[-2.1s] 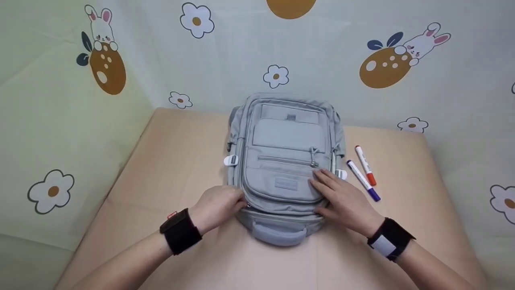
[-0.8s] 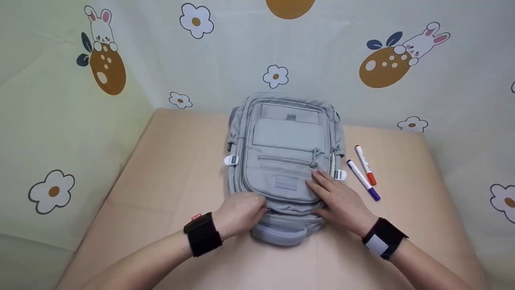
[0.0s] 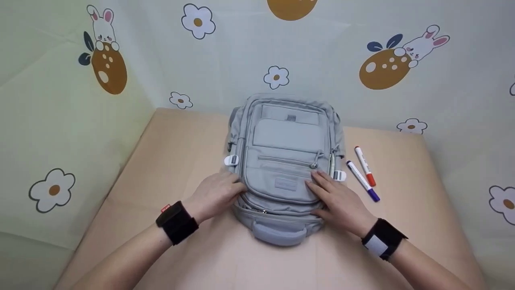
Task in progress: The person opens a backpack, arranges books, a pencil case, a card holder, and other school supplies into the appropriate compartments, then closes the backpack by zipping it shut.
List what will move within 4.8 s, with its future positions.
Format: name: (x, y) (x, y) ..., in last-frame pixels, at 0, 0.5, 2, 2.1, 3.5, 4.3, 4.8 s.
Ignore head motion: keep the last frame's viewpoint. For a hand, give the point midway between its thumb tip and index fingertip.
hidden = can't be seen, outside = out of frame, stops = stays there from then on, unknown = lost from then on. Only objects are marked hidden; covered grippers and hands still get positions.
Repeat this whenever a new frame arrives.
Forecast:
left hand: (239, 194) (237, 194) (245, 181) (246, 181) (242, 183) (263, 200) (264, 205)
right hand: (307, 199) (307, 199) (256, 199) (260, 201) (292, 218) (297, 218) (293, 222)

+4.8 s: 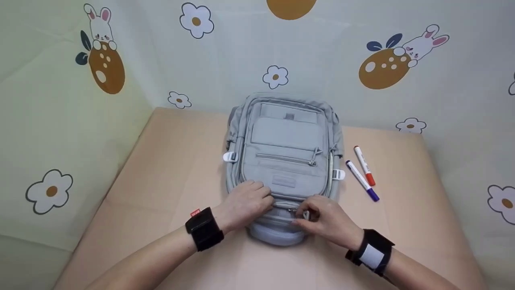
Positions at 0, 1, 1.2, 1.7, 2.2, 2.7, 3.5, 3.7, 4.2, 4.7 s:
left hand: (263, 205) (267, 206) (266, 206) (273, 209) (300, 211) (299, 208) (298, 207) (300, 209) (320, 199) (325, 193)
right hand: (293, 222) (316, 210) (319, 210) (318, 214) (318, 215) (315, 214) (335, 191) stops

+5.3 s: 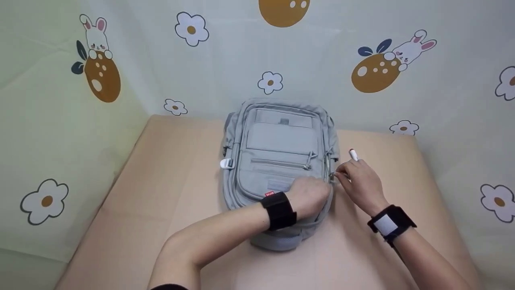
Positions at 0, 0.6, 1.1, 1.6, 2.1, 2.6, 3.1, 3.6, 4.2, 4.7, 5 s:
left hand: (318, 197) (317, 197) (317, 198) (316, 199) (317, 199) (316, 195) (304, 195) (305, 195) (304, 195) (283, 196) (279, 197)
right hand: (333, 176) (333, 161) (331, 154) (331, 155) (330, 158) (325, 159) (325, 162) (327, 170) (326, 179) stops

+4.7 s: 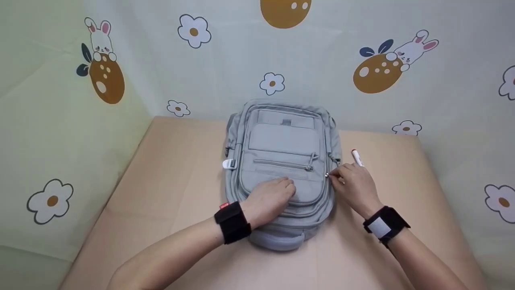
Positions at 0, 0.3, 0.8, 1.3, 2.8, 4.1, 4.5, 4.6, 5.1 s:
left hand: (285, 196) (281, 197) (280, 198) (282, 197) (257, 193) (242, 192) stops
right hand: (329, 178) (328, 180) (328, 189) (325, 197) (313, 214) (309, 216) (293, 216) (286, 215) (271, 212)

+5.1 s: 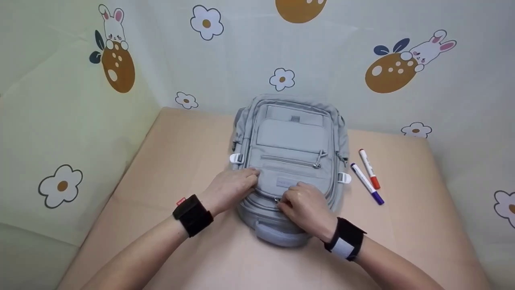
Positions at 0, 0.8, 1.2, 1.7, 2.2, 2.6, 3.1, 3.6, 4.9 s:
left hand: (249, 187) (249, 188) (250, 188) (255, 191) (271, 207) (265, 199) (259, 201) (247, 195) (247, 196)
right hand: (276, 207) (294, 200) (304, 205) (305, 203) (304, 202) (304, 202) (304, 202) (305, 202) (275, 196)

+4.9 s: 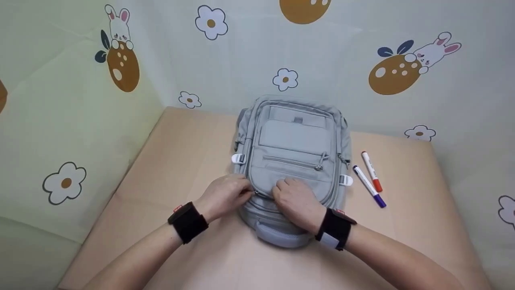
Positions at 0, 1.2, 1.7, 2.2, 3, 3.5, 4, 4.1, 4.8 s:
left hand: (248, 196) (239, 170) (240, 170) (238, 171) (241, 152) (241, 150) (241, 151) (242, 151) (246, 182)
right hand: (276, 197) (276, 199) (258, 188) (251, 183) (252, 186) (252, 186) (273, 196) (281, 199) (317, 203)

